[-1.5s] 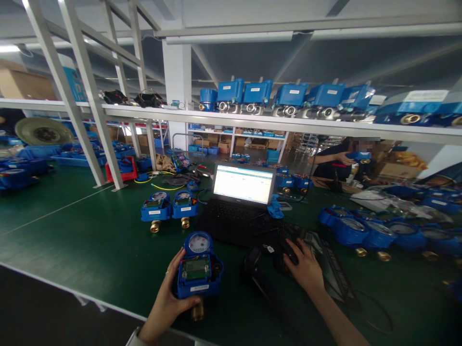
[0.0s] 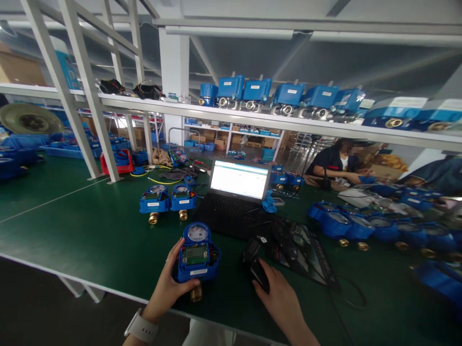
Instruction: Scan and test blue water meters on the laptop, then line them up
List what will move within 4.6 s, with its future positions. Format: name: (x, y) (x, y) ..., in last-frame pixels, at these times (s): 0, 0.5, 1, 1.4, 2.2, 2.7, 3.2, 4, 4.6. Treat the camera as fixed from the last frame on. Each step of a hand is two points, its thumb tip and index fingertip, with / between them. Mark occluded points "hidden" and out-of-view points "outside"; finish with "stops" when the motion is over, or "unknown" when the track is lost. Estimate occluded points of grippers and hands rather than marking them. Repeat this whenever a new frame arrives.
right hand: (257, 281)/(257, 262) (278, 243)/(280, 231) stops

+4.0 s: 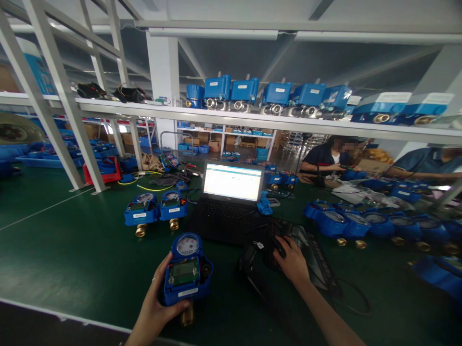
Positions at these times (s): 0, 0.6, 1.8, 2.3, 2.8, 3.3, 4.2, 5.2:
black computer mouse: (279, 247) (280, 247) (280, 247) (279, 247) (279, 247) (279, 249) (287, 256) (287, 256)

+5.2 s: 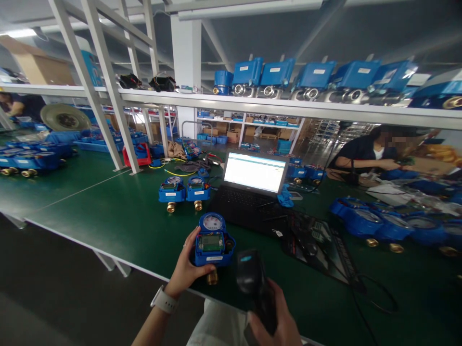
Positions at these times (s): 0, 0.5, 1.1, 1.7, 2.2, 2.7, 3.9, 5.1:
black computer mouse: (308, 243) (297, 238) (301, 237) stops

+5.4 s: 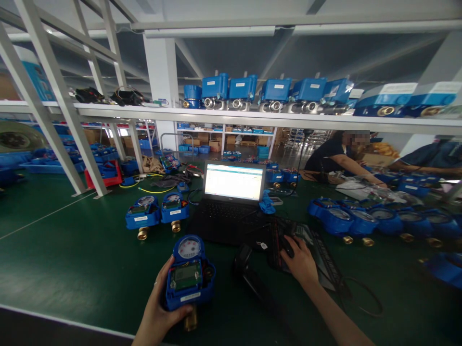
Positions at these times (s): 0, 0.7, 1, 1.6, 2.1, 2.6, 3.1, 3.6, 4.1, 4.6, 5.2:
left hand: (186, 298)/(172, 260) (186, 298)/(172, 260) (186, 298)/(171, 260) (186, 299)/(172, 261) (187, 299)/(172, 260) (186, 299)/(171, 260) (186, 300)/(172, 260) (186, 299)/(172, 260) (186, 299)/(172, 260) (179, 298)/(172, 261) (164, 277)/(172, 268)

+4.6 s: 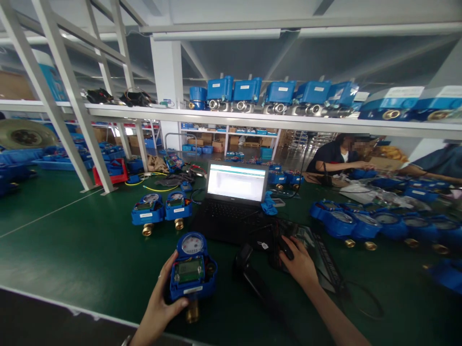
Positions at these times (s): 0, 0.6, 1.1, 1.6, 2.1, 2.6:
left hand: (182, 291)/(175, 257) (168, 270)/(175, 264) (178, 269)/(179, 263) (176, 270)/(177, 265) (173, 271)/(174, 266) (168, 270)/(168, 269)
right hand: (283, 249)/(282, 237) (282, 249)/(285, 236) (292, 256)/(280, 252) (293, 256)/(281, 251) (281, 250)/(283, 237) (281, 247)/(282, 236)

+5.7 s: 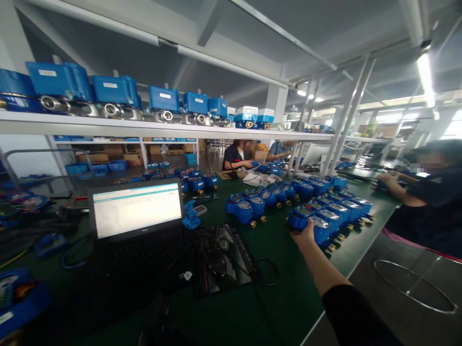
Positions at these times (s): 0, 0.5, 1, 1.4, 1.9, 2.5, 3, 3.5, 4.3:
blue water meter: (301, 220) (303, 229) (231, 277) hidden hidden hidden hidden outside outside
right hand: (311, 213)/(295, 212) (311, 222)/(310, 218) (234, 263)/(227, 266) outside (124, 325)/(127, 336) (210, 266)/(210, 249) stops

